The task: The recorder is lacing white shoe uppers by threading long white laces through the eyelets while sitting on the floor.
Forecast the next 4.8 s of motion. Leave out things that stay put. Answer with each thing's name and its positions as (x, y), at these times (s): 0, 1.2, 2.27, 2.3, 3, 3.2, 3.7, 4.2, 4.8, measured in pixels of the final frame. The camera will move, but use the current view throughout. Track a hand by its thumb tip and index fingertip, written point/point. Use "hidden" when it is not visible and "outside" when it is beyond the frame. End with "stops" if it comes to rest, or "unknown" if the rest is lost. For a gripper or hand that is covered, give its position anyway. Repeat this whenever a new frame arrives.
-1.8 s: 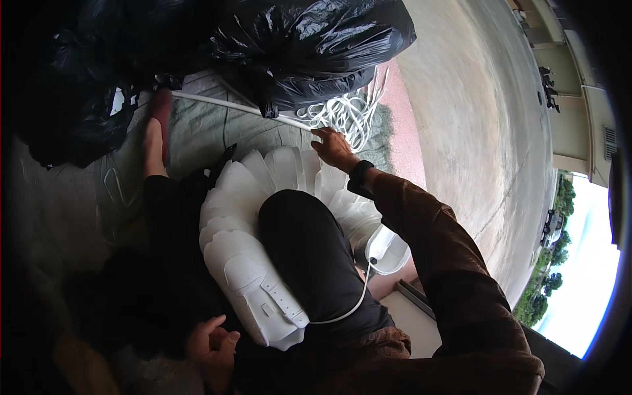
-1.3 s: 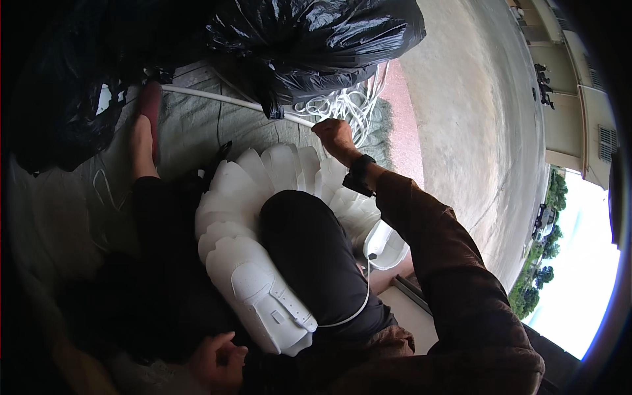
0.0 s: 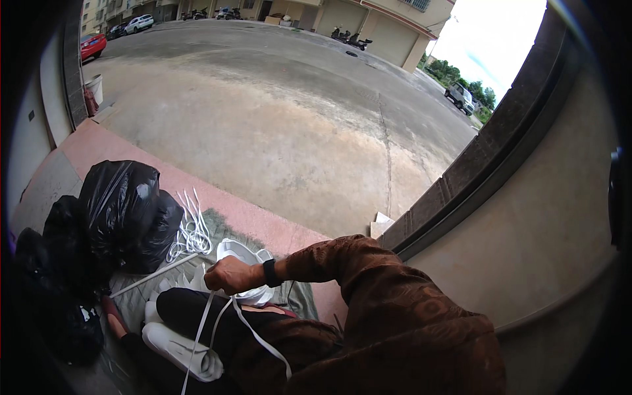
white shoe upper: (190, 354) (190, 354) (187, 351) (188, 350) (187, 354) (186, 354) (181, 351) (183, 350) (168, 349)
long white shoelace: (219, 301) (175, 351) (156, 337) (156, 337) (155, 346) (162, 356) (167, 354) (175, 357) (165, 359)
left hand: outside (180, 369)/(181, 368) (178, 354)/(162, 360) (179, 354)/(163, 360) (173, 364)/(145, 355) (175, 366)/(152, 360) (174, 363)/(153, 358) (180, 365)/(157, 355) (176, 359)/(159, 356)
right hand: (217, 287)/(214, 284) (188, 340)/(195, 339) (172, 329)/(170, 325) (173, 330)/(170, 325) (178, 351)/(155, 326) (180, 358)/(154, 327) (180, 356)/(159, 328) (183, 354)/(160, 330) (176, 354)/(163, 345)

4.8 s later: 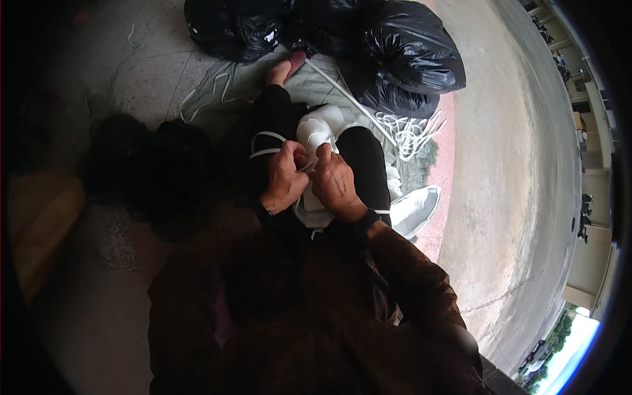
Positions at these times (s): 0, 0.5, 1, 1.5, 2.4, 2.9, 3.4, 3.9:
white shoe upper: (312, 158) (315, 155) (314, 160) (317, 169) (314, 171) (319, 179) (322, 169) (324, 166)
long white shoelace: (302, 158) (292, 152) (297, 150) (305, 159) (302, 157) (316, 155) (321, 147) (328, 152)
left hand: (306, 170)/(303, 151) (311, 172)/(307, 159) (310, 170)/(305, 149) (305, 172)/(302, 153) (303, 170)/(297, 150) (311, 176)/(312, 154) (339, 215)/(334, 223) (328, 173)/(321, 167)
right hand: (314, 170)/(321, 154) (310, 170)/(321, 158) (312, 161)/(325, 151) (312, 170)/(316, 156) (312, 168)/(315, 161) (331, 189)/(336, 174) (333, 182)/(344, 161) (334, 172)/(341, 172)

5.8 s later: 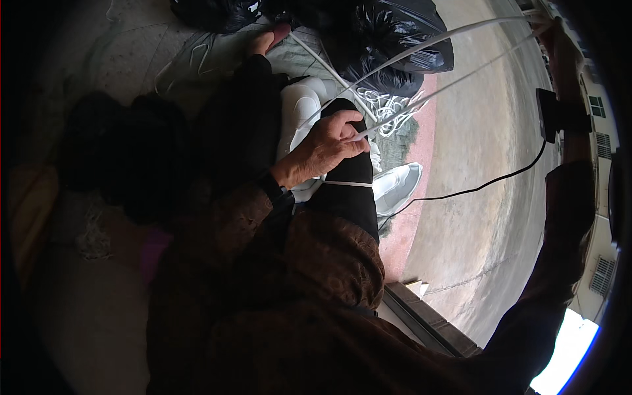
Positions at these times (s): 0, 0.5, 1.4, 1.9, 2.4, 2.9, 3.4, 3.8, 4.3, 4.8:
white shoe upper: (301, 128) (301, 128) (301, 128) (308, 131) (308, 143) (304, 131) (301, 138) (301, 130) stops
long white shoelace: (420, 64) (300, 135) (299, 133) (303, 133) (305, 135) (302, 128) (300, 126) (287, 123) (298, 124) (311, 141)
left hand: (359, 143)/(358, 119) (117, 172)/(114, 160) (281, 134)/(280, 132) (289, 130)/(280, 121) (293, 145)/(293, 113) (288, 142)/(295, 136) (294, 125)/(291, 126) (290, 123)/(300, 131) (291, 125)/(296, 125) (111, 168)/(115, 171)

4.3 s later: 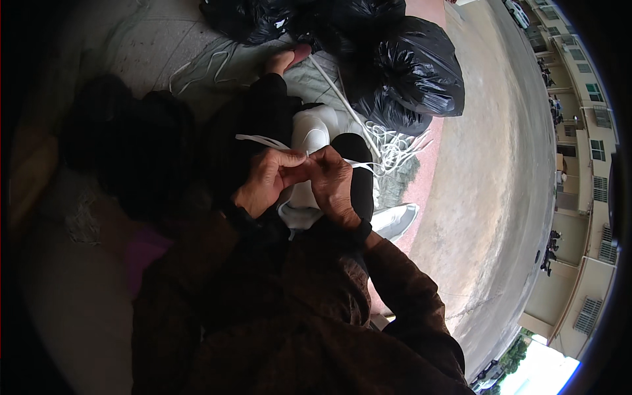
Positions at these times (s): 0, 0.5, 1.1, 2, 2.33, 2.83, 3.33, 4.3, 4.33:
white shoe upper: (307, 158) (307, 158) (307, 158) (313, 173) (308, 171) (316, 173) (315, 176) (308, 181) (305, 181)
long white shoelace: (307, 154) (315, 172) (316, 160) (295, 176) (304, 170) (309, 164) (312, 165) (303, 164) (303, 162)
left hand: (300, 154)/(304, 154) (111, 160)/(114, 164) (299, 161)/(290, 160) (143, 136)/(147, 140) (291, 172)/(293, 169) (296, 159)/(296, 146) (297, 166)/(305, 156) (287, 177)/(299, 155) (288, 178)/(298, 161)
right hand: (307, 161)/(310, 164) (474, 209)/(474, 212) (325, 165)/(327, 166) (331, 181)/(328, 176) (325, 184)/(324, 177) (325, 183)/(326, 176) (316, 183)/(329, 175) (325, 186)/(323, 177) (325, 188)/(322, 179)

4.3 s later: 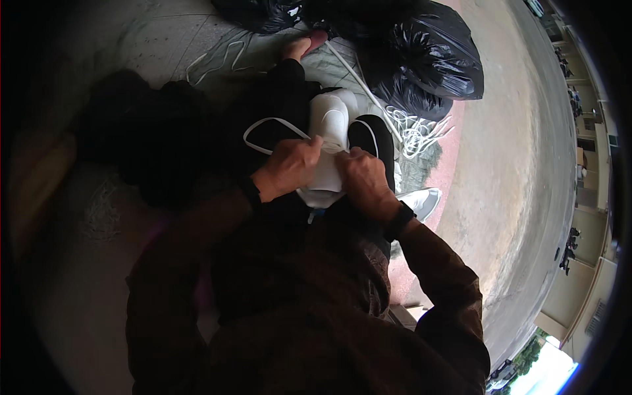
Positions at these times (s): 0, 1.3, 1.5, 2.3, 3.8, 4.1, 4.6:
long white shoelace: (326, 144) (312, 150) (312, 148) (311, 146) (339, 146) (336, 148) (346, 151)
left hand: (311, 160)/(321, 142) (264, 133)/(269, 134) (262, 129)/(266, 130) (249, 121)/(256, 122) (316, 162)/(319, 156) (313, 164)/(313, 155) (330, 159)/(333, 155)
right hand: (349, 171)/(345, 162) (336, 159)/(344, 151) (333, 161)/(337, 154) (337, 169)/(333, 160) (304, 229)/(312, 220) (310, 222)/(317, 214) (339, 192)/(347, 187)

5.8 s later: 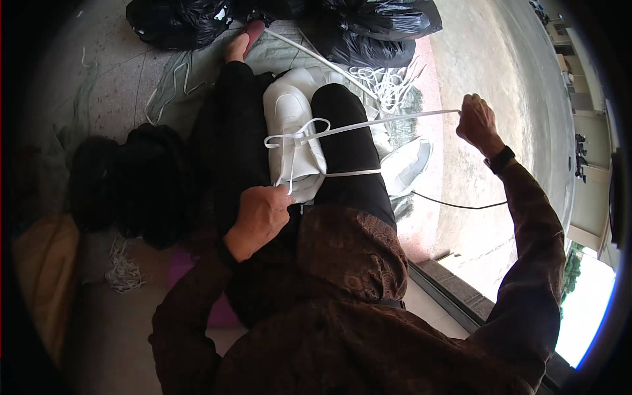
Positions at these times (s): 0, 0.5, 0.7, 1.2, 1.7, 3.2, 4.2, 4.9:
left hand: (286, 194)/(279, 198) (201, 176)/(197, 174) (286, 142)/(286, 135) (278, 144)/(271, 144) (284, 157)/(276, 157) (223, 171)/(226, 167) (280, 147)/(278, 148) (279, 147)/(276, 145)
right hand: (461, 119)/(463, 111) (381, 139)/(382, 137) (320, 148)/(326, 138) (346, 148)/(351, 153) (309, 140)/(309, 133) (446, 122)/(441, 119) (327, 152)/(329, 147) (315, 149)/(313, 144)

